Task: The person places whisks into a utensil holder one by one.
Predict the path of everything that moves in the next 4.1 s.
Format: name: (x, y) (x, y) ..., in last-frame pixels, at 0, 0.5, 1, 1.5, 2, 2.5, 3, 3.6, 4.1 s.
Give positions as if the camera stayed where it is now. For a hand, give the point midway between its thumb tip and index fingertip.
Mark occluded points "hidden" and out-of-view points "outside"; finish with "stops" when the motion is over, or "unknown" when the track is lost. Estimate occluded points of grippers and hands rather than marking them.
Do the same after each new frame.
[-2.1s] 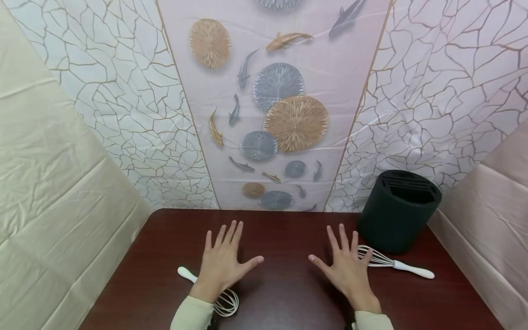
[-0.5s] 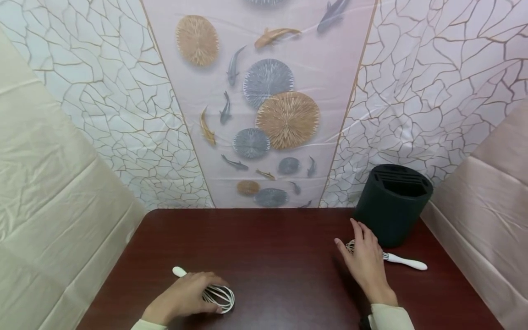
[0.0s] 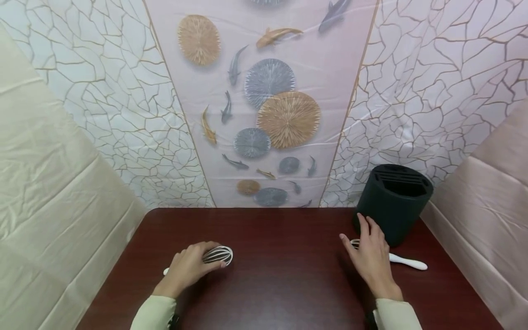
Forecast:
dark green cylindrical utensil holder: (392, 205) (392, 205) (392, 205) (388, 206) (389, 206) (387, 207) (383, 209) (366, 209) (360, 208)
left hand: (231, 254) (229, 242) (225, 235) (219, 231) (217, 231) (249, 206) (290, 207) (320, 203) (343, 196)
right hand: (355, 223) (389, 202) (405, 185) (410, 180) (412, 184) (409, 189) (404, 191) (385, 190) (378, 191)

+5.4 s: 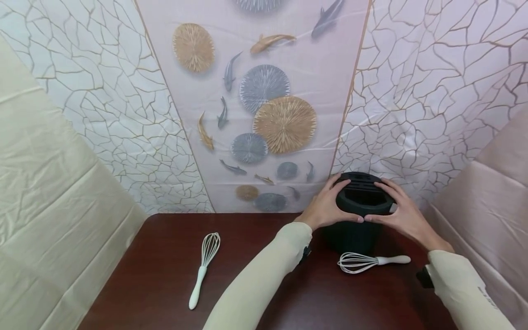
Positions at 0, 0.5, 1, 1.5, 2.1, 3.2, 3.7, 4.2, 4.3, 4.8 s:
dark green cylindrical utensil holder: (356, 214) (349, 214) (337, 216) (321, 219) (312, 223) (289, 231) (283, 239) (281, 246) stops
left hand: (360, 197) (351, 197) (339, 200) (324, 202) (312, 206) (287, 215) (279, 221) (276, 227) stops
right hand: (374, 198) (366, 198) (354, 200) (340, 202) (328, 205) (305, 215) (299, 221) (297, 228) (298, 227) (295, 223)

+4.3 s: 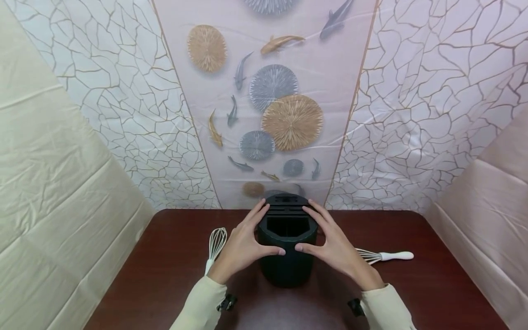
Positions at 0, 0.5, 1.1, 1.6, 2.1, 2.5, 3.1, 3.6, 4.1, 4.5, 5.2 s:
white wire whisk: (210, 260) (210, 260) (210, 260) (210, 260) (210, 260) (210, 260) (211, 261) (209, 263) (209, 259) (211, 252) (211, 240)
left hand: (282, 223) (281, 225) (255, 221) (221, 224) (212, 240) (215, 248) (221, 254) (217, 253) (218, 249) (220, 245) (221, 233)

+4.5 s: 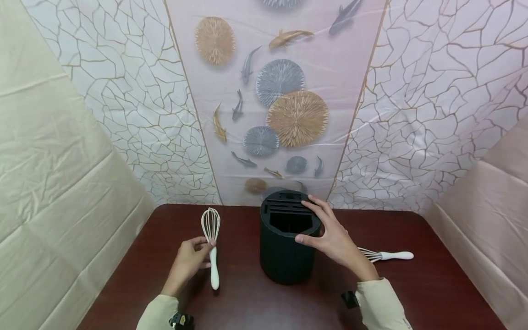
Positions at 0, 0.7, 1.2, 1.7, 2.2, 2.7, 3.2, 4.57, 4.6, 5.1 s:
white wire whisk: (213, 247) (214, 235) (216, 227) (220, 217) (224, 210) (227, 202) (230, 196) (247, 182) (247, 182) (255, 179)
left hand: (221, 241) (222, 229) (223, 220) (226, 211) (229, 202) (233, 195) (237, 189) (255, 175) (255, 175) (261, 170)

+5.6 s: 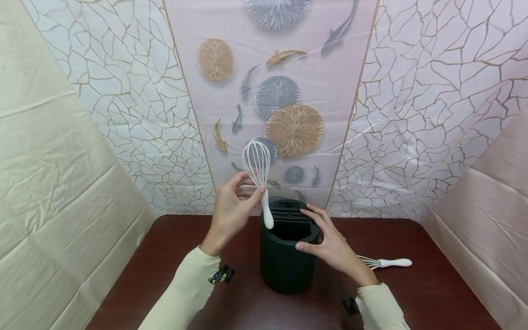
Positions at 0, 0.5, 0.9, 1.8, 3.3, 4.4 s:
white wire whisk: (262, 185) (272, 190) (276, 200) (273, 209) (277, 218) (279, 222)
left hand: (268, 182) (278, 187) (281, 193) (285, 201) (287, 211) (290, 218)

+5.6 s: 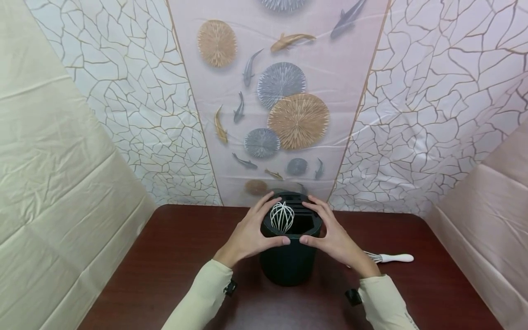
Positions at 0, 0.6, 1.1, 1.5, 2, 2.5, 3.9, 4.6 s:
right hand: (306, 218) (309, 217) (330, 218) (357, 219) (369, 237) (367, 257) (367, 252) (368, 246)

